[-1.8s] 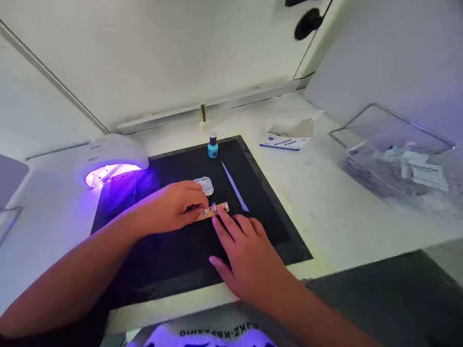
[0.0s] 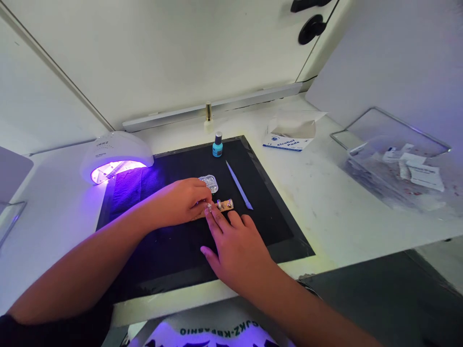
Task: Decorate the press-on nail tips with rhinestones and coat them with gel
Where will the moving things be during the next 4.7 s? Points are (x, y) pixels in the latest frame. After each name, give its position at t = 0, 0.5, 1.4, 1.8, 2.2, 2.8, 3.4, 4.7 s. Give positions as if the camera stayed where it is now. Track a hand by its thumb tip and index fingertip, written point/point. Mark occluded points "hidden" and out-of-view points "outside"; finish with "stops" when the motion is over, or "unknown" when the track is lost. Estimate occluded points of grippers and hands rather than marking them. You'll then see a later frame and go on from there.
wooden stand with nail tips: (218, 207) (209, 209) (210, 207) (210, 207) (210, 208) stops
small white alcohol pad: (210, 205) (195, 207) (198, 208) (199, 210) (193, 201) (187, 215) (186, 212) (183, 191)
left hand: (208, 203)/(209, 208) (190, 203)/(192, 210) (197, 205)/(200, 210) (198, 208)/(202, 213) (190, 199)/(193, 202) (186, 213)/(188, 216) (185, 210)/(189, 215) (184, 193)/(181, 193)
right hand: (203, 243)/(206, 209) (205, 255)/(206, 222) (189, 244)/(194, 210) (189, 244)/(195, 212) (189, 245)/(194, 211) (184, 258)/(188, 222) (181, 249)/(185, 214) (209, 297)/(204, 264)

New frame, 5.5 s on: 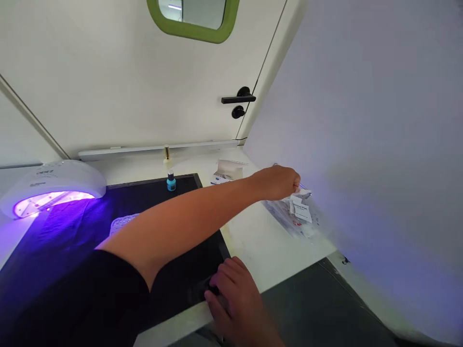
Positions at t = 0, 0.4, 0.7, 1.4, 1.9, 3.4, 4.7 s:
left hand: (301, 176)/(285, 190) (217, 180)/(205, 186) (117, 207)/(81, 219) (110, 227)/(121, 217) (118, 251)/(137, 224) (113, 244)/(135, 226) (130, 244)/(142, 227)
right hand: (210, 287)/(213, 296) (212, 282)/(215, 296) (208, 269)/(210, 287) (167, 226)/(165, 215) (179, 238)/(174, 229) (174, 229)/(175, 233) (168, 238)/(165, 224)

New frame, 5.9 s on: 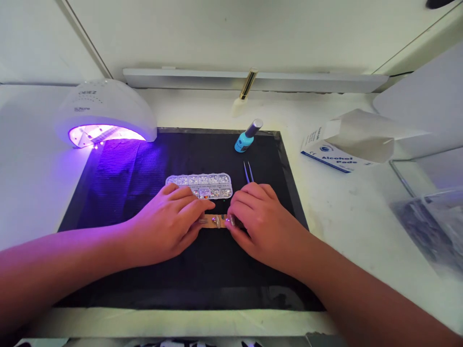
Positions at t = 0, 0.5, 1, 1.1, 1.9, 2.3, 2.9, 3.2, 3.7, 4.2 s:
right hand: (227, 217)/(233, 221) (226, 219)/(235, 221) (229, 220)/(230, 225) (229, 221)/(231, 223) (232, 215)/(230, 221) (230, 213)/(230, 220) (230, 216)/(229, 220) (229, 216)/(229, 220) (230, 217)/(230, 221) (262, 214)/(246, 200)

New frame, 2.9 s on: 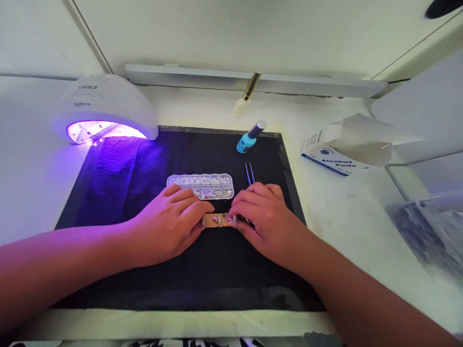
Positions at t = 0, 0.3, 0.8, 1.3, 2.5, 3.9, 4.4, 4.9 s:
blue tweezers: (250, 176) (250, 176) (250, 176) (250, 176) (451, 182) (289, 190) (283, 188) (282, 185)
left hand: (205, 219)/(210, 214) (205, 220)/(210, 213) (206, 220)/(211, 213) (202, 228)/(212, 210) (192, 201)/(203, 179) (192, 190)/(209, 184) (191, 189)/(210, 186) (191, 186)/(210, 185)
right hand: (231, 217)/(231, 220) (230, 217)/(231, 221) (232, 218)/(231, 222) (264, 216)/(248, 201) (393, 175)/(354, 170) (252, 195)/(248, 201) stops

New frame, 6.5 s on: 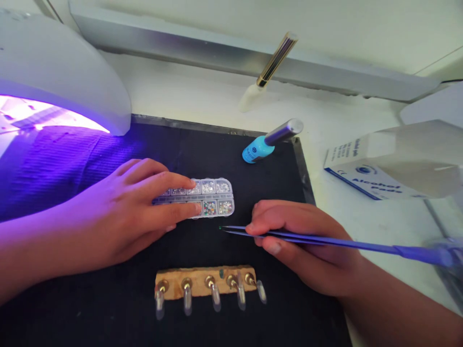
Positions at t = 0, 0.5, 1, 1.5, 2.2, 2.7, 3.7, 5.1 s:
blue tweezers: (326, 242) (326, 241) (326, 240) (340, 241) hidden (359, 320) (349, 302) (354, 285)
wooden stand with nail tips: (206, 281) (206, 281) (206, 281) (206, 281) (206, 281) (213, 286) stops
tiny green rhinestone: (220, 227) (220, 227) (218, 226) (225, 238) (208, 283) hidden hidden (226, 287)
left hand: (168, 214)/(199, 210) (168, 214)/(199, 210) (169, 213)/(198, 211) (172, 213)/(199, 211) (155, 253)/(198, 237) (186, 342)/(214, 325) (188, 324)/(216, 313) (185, 310)/(218, 308)
right hand: (257, 238)/(249, 241) (256, 235)/(247, 238) (254, 235)/(247, 236) (283, 246)/(261, 239) (295, 340)/(268, 329) (291, 332)/(265, 315) (270, 313)/(262, 325) (309, 301)/(274, 280)

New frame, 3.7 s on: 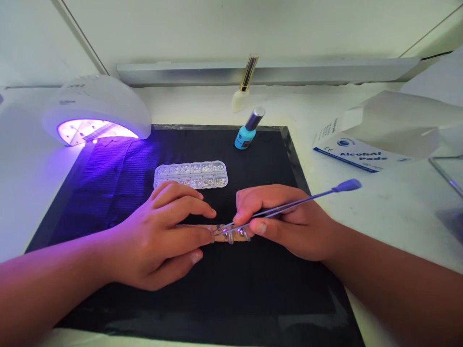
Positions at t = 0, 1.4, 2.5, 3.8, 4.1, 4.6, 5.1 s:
blue tweezers: (289, 205) (288, 191) (285, 204) (286, 203) (285, 201) (300, 194) (336, 145)
tiny green rhinestone: hidden (219, 220) (211, 232) (211, 232) (211, 232) (216, 216) hidden
left hand: (194, 245)/(213, 240) (192, 240)/(214, 237) (188, 227)/(203, 218) (189, 227)/(204, 218) (188, 230)/(203, 221) (175, 187)/(195, 190) (198, 182)/(200, 165)
right hand: (243, 224)/(238, 231) (261, 203)/(247, 205) (244, 222)/(236, 227) (245, 219)/(237, 224) (249, 220)/(238, 223) (263, 205)/(245, 206) (272, 162)/(251, 167)

